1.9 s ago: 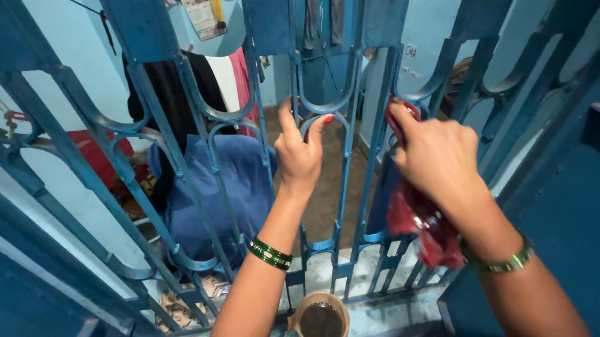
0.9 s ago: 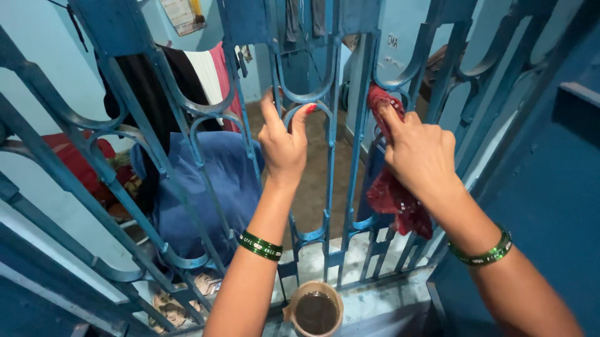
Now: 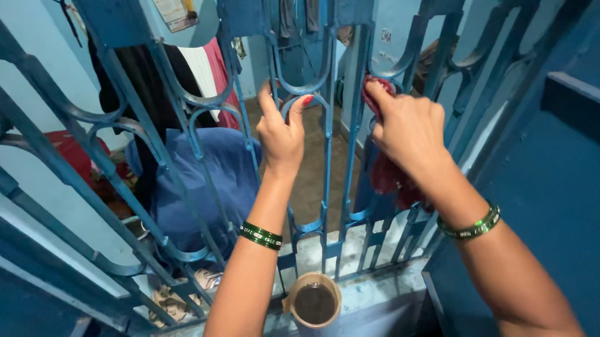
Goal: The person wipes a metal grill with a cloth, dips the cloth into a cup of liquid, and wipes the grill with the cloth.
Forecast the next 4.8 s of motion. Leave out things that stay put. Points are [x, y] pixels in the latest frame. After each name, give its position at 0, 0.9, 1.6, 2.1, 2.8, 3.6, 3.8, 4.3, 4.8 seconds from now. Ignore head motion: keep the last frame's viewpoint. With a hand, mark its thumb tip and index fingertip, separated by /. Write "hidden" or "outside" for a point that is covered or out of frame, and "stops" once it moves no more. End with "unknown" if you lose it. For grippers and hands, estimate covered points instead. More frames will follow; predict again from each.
dark red cloth: [392, 176] [385, 179] [418, 187] [407, 172] [410, 182] [401, 164] [408, 184] [403, 182] [403, 172]
right hand: [381, 119]/[370, 86] [390, 128]/[380, 96] [424, 127]/[417, 102] [408, 118]/[405, 86] [404, 129]/[411, 90] [400, 117]/[401, 83] [403, 136]/[412, 91] [403, 137]/[412, 92] [403, 133]/[408, 90]

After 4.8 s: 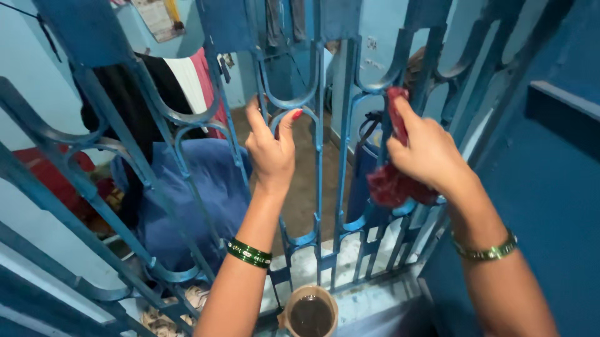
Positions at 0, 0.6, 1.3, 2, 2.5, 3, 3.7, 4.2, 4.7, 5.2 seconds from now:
dark red cloth: [394, 180] [407, 189] [391, 166] [404, 165] [377, 177] [383, 182] [399, 173] [392, 190] [393, 193] [383, 180]
right hand: [393, 142]/[395, 99] [392, 138]/[392, 104] [387, 118]/[388, 91] [406, 120]/[402, 92] [386, 129]/[387, 94] [392, 128]/[399, 94] [387, 122]/[390, 87] [390, 143]/[396, 112] [392, 145]/[402, 111] [383, 136]/[395, 98]

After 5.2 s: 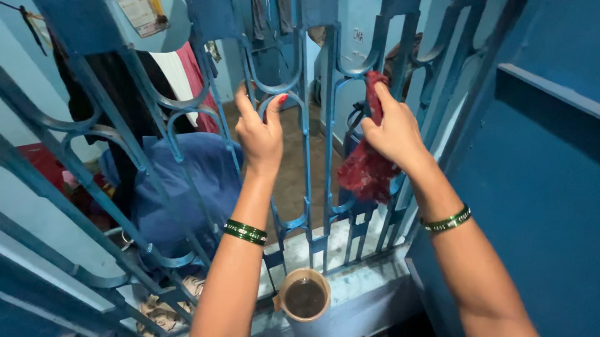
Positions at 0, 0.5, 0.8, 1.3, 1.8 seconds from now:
dark red cloth: [367, 164] [401, 195] [409, 226] [385, 267] [369, 321]
left hand: [279, 95]/[248, 80] [281, 95]/[250, 80] [280, 95]/[250, 79] [291, 124]/[237, 103] [358, 271]/[362, 270]
right hand: [366, 122]/[377, 85] [407, 166]/[402, 154] [414, 202]/[398, 184] [401, 238]/[383, 233] [386, 279]/[374, 276]

